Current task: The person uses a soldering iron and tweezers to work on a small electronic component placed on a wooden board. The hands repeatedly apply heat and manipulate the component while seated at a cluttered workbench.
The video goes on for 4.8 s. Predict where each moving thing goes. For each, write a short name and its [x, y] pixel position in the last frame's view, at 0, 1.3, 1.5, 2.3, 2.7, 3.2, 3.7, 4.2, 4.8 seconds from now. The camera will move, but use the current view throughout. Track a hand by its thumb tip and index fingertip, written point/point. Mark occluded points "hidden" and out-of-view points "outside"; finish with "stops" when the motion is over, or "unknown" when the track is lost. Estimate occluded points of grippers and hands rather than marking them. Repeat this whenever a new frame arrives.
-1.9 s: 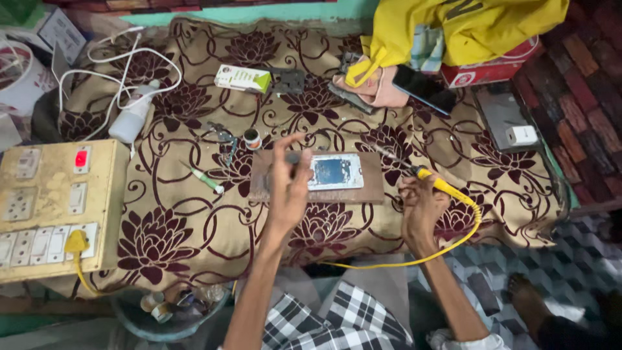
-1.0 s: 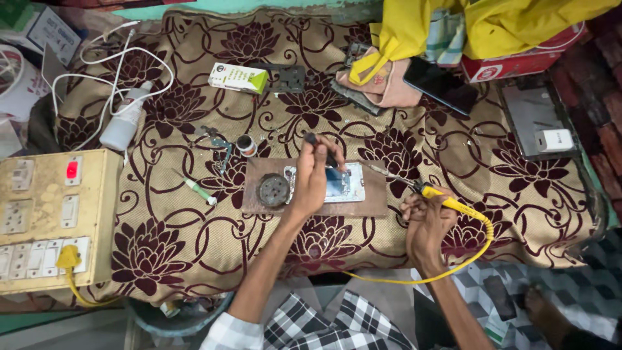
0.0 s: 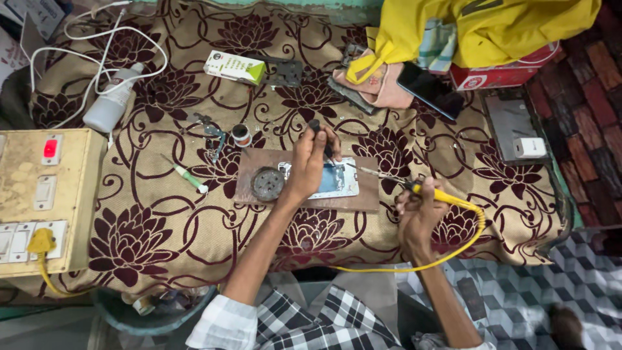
yellow soldering iron: [417, 188] [409, 184] [409, 188] [407, 188] [407, 190] [407, 191] [420, 189] [427, 208] [414, 179]
left hand: [322, 132]/[333, 140] [332, 136]/[341, 144] [334, 140]/[338, 144] [328, 138]/[337, 145] [329, 138]/[337, 145] [327, 136]/[336, 145] [327, 134]/[333, 142] [321, 131]/[330, 139] [320, 130]/[328, 144]
right hand: [431, 180]/[420, 186] [420, 172]/[414, 184] [418, 175]/[415, 188] [417, 178]/[416, 189] [415, 178]/[412, 189] [417, 177]/[412, 189] [428, 187]/[419, 190] [439, 202]/[451, 193] [427, 173]/[423, 180]

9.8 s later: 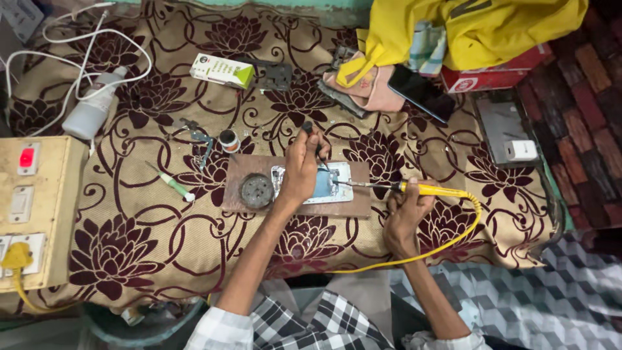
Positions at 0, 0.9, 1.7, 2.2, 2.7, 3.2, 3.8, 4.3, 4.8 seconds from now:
yellow soldering iron: [403, 187] [402, 187] [401, 199] [407, 201] [400, 200] [396, 200] [402, 189] stops
right hand: [414, 178]/[416, 186] [413, 182]/[413, 189] [410, 195]/[411, 199] [418, 195]/[422, 198] [411, 196]/[414, 199] [402, 198]/[406, 198] [413, 184]/[408, 191] [408, 187]/[405, 191] [409, 183]/[408, 186]

